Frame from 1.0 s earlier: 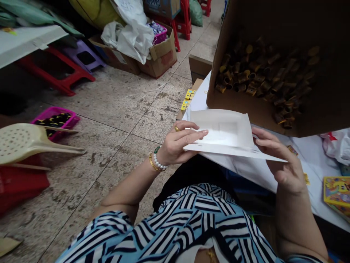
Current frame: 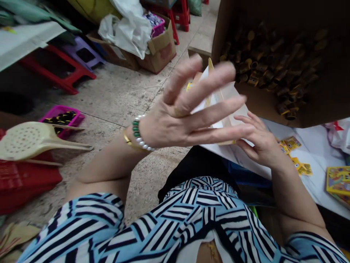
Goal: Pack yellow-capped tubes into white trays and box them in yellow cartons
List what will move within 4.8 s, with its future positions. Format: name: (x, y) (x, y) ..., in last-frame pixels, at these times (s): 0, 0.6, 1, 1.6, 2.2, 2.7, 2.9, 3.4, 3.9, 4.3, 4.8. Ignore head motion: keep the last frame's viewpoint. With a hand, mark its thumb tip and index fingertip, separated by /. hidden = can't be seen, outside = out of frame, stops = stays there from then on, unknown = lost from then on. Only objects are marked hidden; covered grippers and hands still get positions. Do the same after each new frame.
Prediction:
white cardboard tray with yellow outside: (224, 106) (228, 115) (222, 120) (216, 118) (217, 121) (215, 120) (212, 118) (214, 120) (204, 118) (205, 116) (198, 120)
right hand: (239, 141)/(234, 142) (232, 147)/(230, 145) (233, 148)/(234, 145) (218, 61)/(216, 58) (244, 50)/(242, 46) (231, 55)/(237, 55) (228, 72)/(233, 66) unknown

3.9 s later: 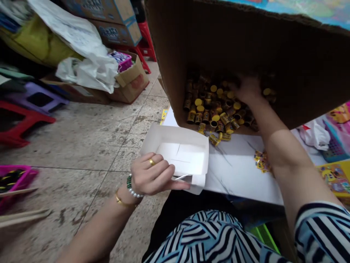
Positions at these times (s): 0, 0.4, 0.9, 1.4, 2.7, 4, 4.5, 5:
white cardboard tray with yellow outside: (178, 155) (177, 155) (166, 167) (169, 180) (160, 164) (173, 167) (174, 181) (186, 185)
yellow-capped tube: hidden hidden hidden (210, 141) (176, 167) hidden (191, 189) (200, 189)
yellow-capped tube: hidden hidden hidden hidden (217, 133) hidden (183, 180) (192, 181)
left hand: (186, 181)/(172, 170) (183, 182)/(172, 178) (181, 188)/(169, 190) (175, 208)/(149, 206) (186, 195)/(160, 204) (192, 213)/(162, 201) (185, 214)/(152, 215) (197, 211)/(164, 215)
right hand: (227, 83)/(231, 75) (187, 192)/(190, 190) (194, 189)/(192, 186) (214, 146)/(215, 139) (214, 141)/(210, 131) (181, 200)/(181, 192) (202, 137)/(198, 137) (192, 158)/(189, 149)

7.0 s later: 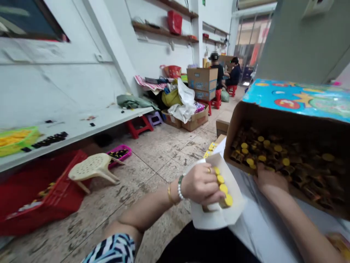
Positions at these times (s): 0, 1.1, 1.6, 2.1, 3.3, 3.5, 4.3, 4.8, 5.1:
white cardboard tray with yellow outside: (218, 191) (224, 199) hidden hidden (220, 204) (222, 199) (211, 202) (205, 202) (211, 197)
yellow-capped tube: (226, 201) (232, 213) hidden hidden (227, 221) (230, 217) (223, 222) (215, 220) (218, 215)
yellow-capped tube: (223, 190) (229, 201) hidden hidden (225, 207) (228, 205) (218, 209) (211, 208) (214, 203)
yellow-capped tube: (220, 180) (225, 191) hidden hidden (222, 196) (224, 194) (216, 197) (207, 196) (211, 192)
yellow-capped tube: (217, 172) (220, 182) hidden hidden hidden (222, 184) (213, 187) (207, 186) (211, 182)
yellow-capped tube: hidden (218, 166) (217, 172) (215, 180) (218, 176) (219, 175) (211, 178) (204, 176) (208, 173)
yellow-capped tube: hidden (273, 185) (273, 185) (273, 185) (273, 185) (273, 185) (267, 185) (264, 185) (220, 214)
left hand: (224, 196)/(208, 192) (225, 214)/(202, 202) unknown
right hand: (254, 173)/(259, 169) (223, 172)/(223, 166) (226, 171)/(228, 172) (216, 177)/(222, 175) (215, 176)/(214, 169) (220, 172)/(219, 169) (249, 174)/(244, 171) (267, 188)/(263, 181) (227, 214)/(215, 200)

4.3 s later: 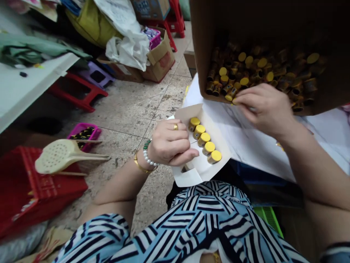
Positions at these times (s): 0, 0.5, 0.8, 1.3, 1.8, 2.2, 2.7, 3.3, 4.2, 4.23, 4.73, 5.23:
white cardboard tray with yellow outside: (200, 145) (194, 147) (198, 140) (199, 137) (197, 141) (197, 143) (195, 140) (194, 142) (192, 140) (192, 140) (194, 141) (196, 142)
yellow-capped tube: (215, 156) (207, 157) (209, 153) (211, 147) (211, 148) (210, 148) (209, 149) (208, 149) (205, 148) (205, 148) (207, 149) (209, 149)
yellow-capped tube: (208, 148) (201, 149) (204, 145) (207, 138) (206, 139) (206, 139) (205, 140) (204, 140) (201, 140) (201, 139) (203, 140) hidden
yellow-capped tube: (203, 139) (194, 141) (197, 136) (200, 132) (199, 133) (198, 134) (197, 135) (200, 133) (196, 132) (196, 132) (198, 132) hidden
yellow-capped tube: (199, 131) (192, 132) (194, 127) (197, 123) (195, 125) (197, 127) (193, 126) (193, 127) (190, 125) (189, 124) (193, 125) hidden
yellow-capped tube: (194, 123) (185, 123) (188, 117) (190, 114) (192, 116) (192, 117) (189, 117) (189, 117) (184, 116) (184, 115) (186, 115) (188, 115)
yellow-capped tube: (254, 115) (251, 116) (206, 150) (202, 147) (204, 151) (203, 151) (201, 152) (200, 153) (195, 151) (195, 150) (198, 151) (201, 150)
yellow-capped tube: hidden hidden hidden (245, 104) (199, 133) (198, 140) (197, 147) (197, 149) (193, 146) (193, 147) (195, 147) (197, 147)
yellow-capped tube: hidden hidden hidden hidden hidden hidden (229, 100) (192, 141) (188, 138) (188, 138) (191, 138) (191, 139)
yellow-capped tube: hidden hidden hidden hidden (221, 114) (221, 114) (221, 114) (221, 114) (216, 110) (217, 112) (190, 109) (188, 130)
left hand: (198, 151)/(181, 151) (195, 155)/(176, 155) (204, 156)/(181, 154) (202, 162)/(180, 154) (202, 164)/(181, 158) (203, 166)/(183, 159) (198, 160)/(178, 155) (198, 163)/(178, 157) (196, 159)/(174, 156) (196, 159)/(174, 155) (199, 160)/(177, 157) (200, 157)/(182, 154)
right hand: (236, 109)/(231, 107) (254, 118)/(250, 114) (217, 149)/(201, 141) (229, 109)/(234, 104) (209, 134)/(203, 130) (198, 152)/(198, 149) (228, 102)/(227, 95) (198, 141)/(203, 140) (220, 113)/(209, 99) (221, 115)/(210, 104) (199, 111)/(207, 109) (197, 129)/(197, 130)

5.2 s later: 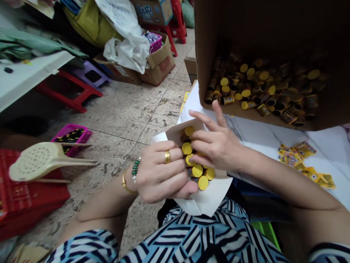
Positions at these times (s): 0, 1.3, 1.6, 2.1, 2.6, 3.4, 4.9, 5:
white cardboard tray with yellow outside: (196, 164) (206, 161) (209, 162) (205, 160) (194, 143) (197, 146) hidden (193, 148)
yellow-capped tube: (210, 173) (221, 171) (224, 171) (224, 169) (216, 151) (216, 157) hidden hidden
yellow-capped tube: hidden (216, 159) (220, 160) (218, 158) (208, 143) (211, 147) hidden hidden
yellow-capped tube: hidden hidden hidden (212, 149) (200, 136) (205, 136) hidden hidden
yellow-capped tube: hidden hidden hidden (206, 139) (193, 128) (201, 128) hidden (200, 131)
yellow-capped tube: (188, 132) hidden hidden (200, 130) (185, 121) (194, 118) hidden (193, 121)
yellow-capped tube: (203, 183) (213, 180) (217, 180) (216, 178) (208, 160) (209, 165) hidden hidden
yellow-capped tube: (197, 170) (206, 168) (210, 168) (209, 166) (200, 151) (203, 153) hidden hidden
yellow-capped tube: (190, 160) (200, 157) (204, 156) (202, 155) (192, 143) (196, 143) hidden (191, 139)
yellow-capped tube: (187, 149) (195, 146) (195, 146) (196, 145) (185, 134) (191, 133) hidden hidden
yellow-capped tube: hidden (199, 132) (195, 136) (191, 136) (177, 127) (186, 122) hidden (185, 129)
yellow-capped tube: hidden hidden hidden hidden hidden (198, 166) hidden (201, 182)
left hand: (201, 186)/(178, 178) (200, 181)/(180, 177) (210, 181)/(188, 174) (199, 180)/(191, 172) (195, 160)/(183, 161) (200, 170)/(184, 160) unknown
right hand: (197, 147)/(197, 147) (198, 137)/(194, 126) (196, 139)/(196, 130) (210, 128)/(208, 130) (251, 109)/(265, 111) (211, 137)/(213, 142) (187, 169)/(191, 171) (190, 173)/(198, 172)

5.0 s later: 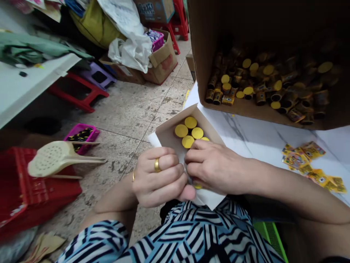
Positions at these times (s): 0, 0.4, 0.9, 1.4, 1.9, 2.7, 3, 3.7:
white cardboard tray with yellow outside: (190, 151) (196, 151) (198, 153) (195, 153) (194, 148) (193, 155) (195, 155) (202, 159)
yellow-capped tube: hidden (217, 160) (218, 162) (214, 162) (215, 158) (211, 162) (213, 161) (218, 174)
yellow-capped tube: hidden (210, 169) (211, 171) (207, 172) (208, 167) (205, 171) (207, 172) (209, 183)
yellow-capped tube: hidden (204, 158) (205, 160) (201, 160) (202, 156) (199, 160) (201, 160) (203, 170)
yellow-capped tube: (188, 142) (195, 149) (197, 150) (193, 151) (194, 147) (191, 151) (192, 151) (196, 159)
yellow-capped tube: (181, 131) (182, 128) (183, 129) (180, 130) (182, 128) (177, 131) (178, 131) (191, 131)
yellow-capped tube: (197, 186) (200, 178) (202, 180) (198, 181) (199, 177) (197, 181) (198, 182) hidden
yellow-capped tube: hidden hidden (197, 132) (185, 159) (185, 154) (183, 158) (184, 159) hidden
left hand: (198, 192)/(183, 181) (199, 185)/(184, 175) (203, 186)/(186, 175) (197, 190)/(180, 178) (193, 173)/(181, 167) (197, 188)/(181, 178) (199, 190)/(182, 180) (208, 199)/(194, 183)
right hand: (187, 177)/(196, 176) (244, 96)/(244, 87) (207, 133)/(198, 123) (252, 105)/(253, 101) (261, 108)/(264, 98) (208, 135)/(187, 116) (198, 140)/(202, 128) (191, 149)/(183, 146)

